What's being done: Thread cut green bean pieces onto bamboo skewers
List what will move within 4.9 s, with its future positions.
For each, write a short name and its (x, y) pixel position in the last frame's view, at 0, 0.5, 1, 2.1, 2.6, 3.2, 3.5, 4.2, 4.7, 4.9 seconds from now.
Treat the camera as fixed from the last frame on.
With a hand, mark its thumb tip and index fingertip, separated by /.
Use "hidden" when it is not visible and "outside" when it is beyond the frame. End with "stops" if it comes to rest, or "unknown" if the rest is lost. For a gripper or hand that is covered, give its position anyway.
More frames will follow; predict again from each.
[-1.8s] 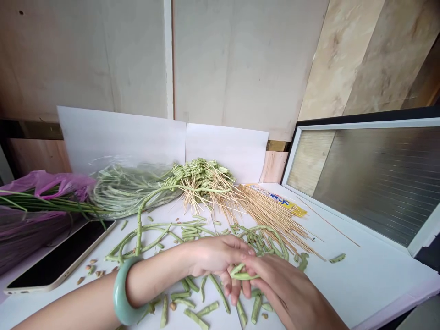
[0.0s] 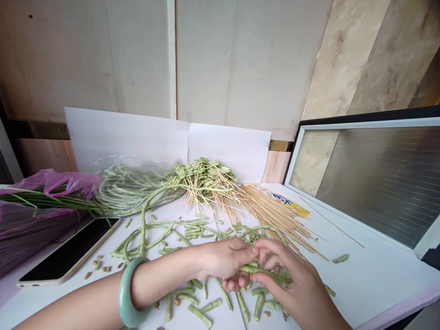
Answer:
long green bean: (272, 274) (270, 305) (276, 287) (282, 266) (274, 276) (266, 314) (280, 301) (266, 263) (270, 266) (268, 267)
handful of green bean pieces: (249, 266) (251, 289) (239, 311) (246, 252) (247, 260) (249, 313) (250, 297) (238, 253) (247, 250) (247, 250)
left hand: (271, 256)/(257, 274) outside/(244, 313) outside (267, 264)/(257, 272) (269, 293)/(248, 282) outside outside/(246, 316) (258, 242)/(248, 252) (271, 270)/(251, 265) (271, 269)/(250, 266)
right hand: (264, 265)/(252, 249) (246, 307)/(283, 328) (263, 321)/outside (267, 259)/(253, 247) (258, 277)/(272, 294) outside (280, 306)/(293, 326) (265, 261)/(245, 246) (262, 261)/(264, 258) (256, 260)/(270, 281)

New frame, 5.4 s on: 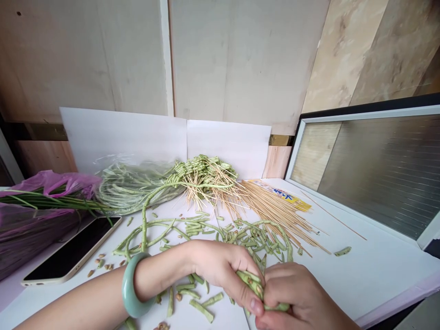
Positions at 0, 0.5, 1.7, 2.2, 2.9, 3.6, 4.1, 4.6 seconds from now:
long green bean: (276, 306) (299, 308) (269, 258) (281, 321) (260, 241) hidden hidden hidden
handful of green bean pieces: (251, 282) (242, 311) (248, 246) (257, 305) (236, 240) (197, 235) (172, 229) (176, 231)
left hand: outside/(252, 312) outside (275, 263)/(250, 266) outside (261, 231)/(249, 244) (198, 256)/(199, 244) (177, 238)/(179, 232) (193, 219)/(194, 217)
right hand: (251, 314)/outside outside (262, 255)/(264, 251) outside (266, 248)/(250, 234) (251, 271)/(246, 278) (214, 240)/(214, 238) (205, 244)/(207, 238)

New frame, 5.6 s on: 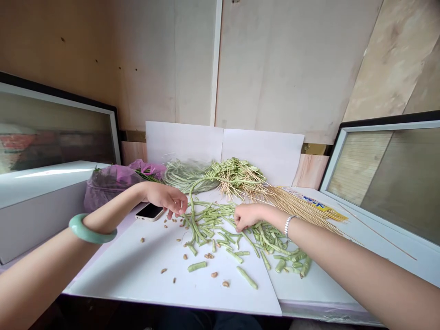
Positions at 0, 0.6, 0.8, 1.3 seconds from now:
long green bean: (223, 218) (218, 192) (232, 184) (243, 167)
left hand: (184, 215)/(183, 215) (201, 199)/(198, 195) (202, 205)/(200, 202) (218, 203)/(215, 200)
right hand: (235, 230)/(238, 228) (259, 165)/(264, 171) (267, 158)/(271, 164) (293, 136)/(295, 148)

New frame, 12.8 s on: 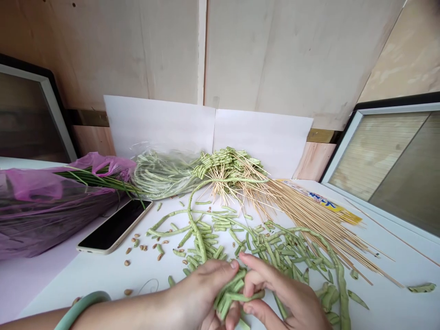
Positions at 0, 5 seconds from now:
left hand: (245, 253)/(243, 285) (240, 263)/(241, 289)
right hand: (256, 295)/(240, 260) (258, 298)/(232, 268)

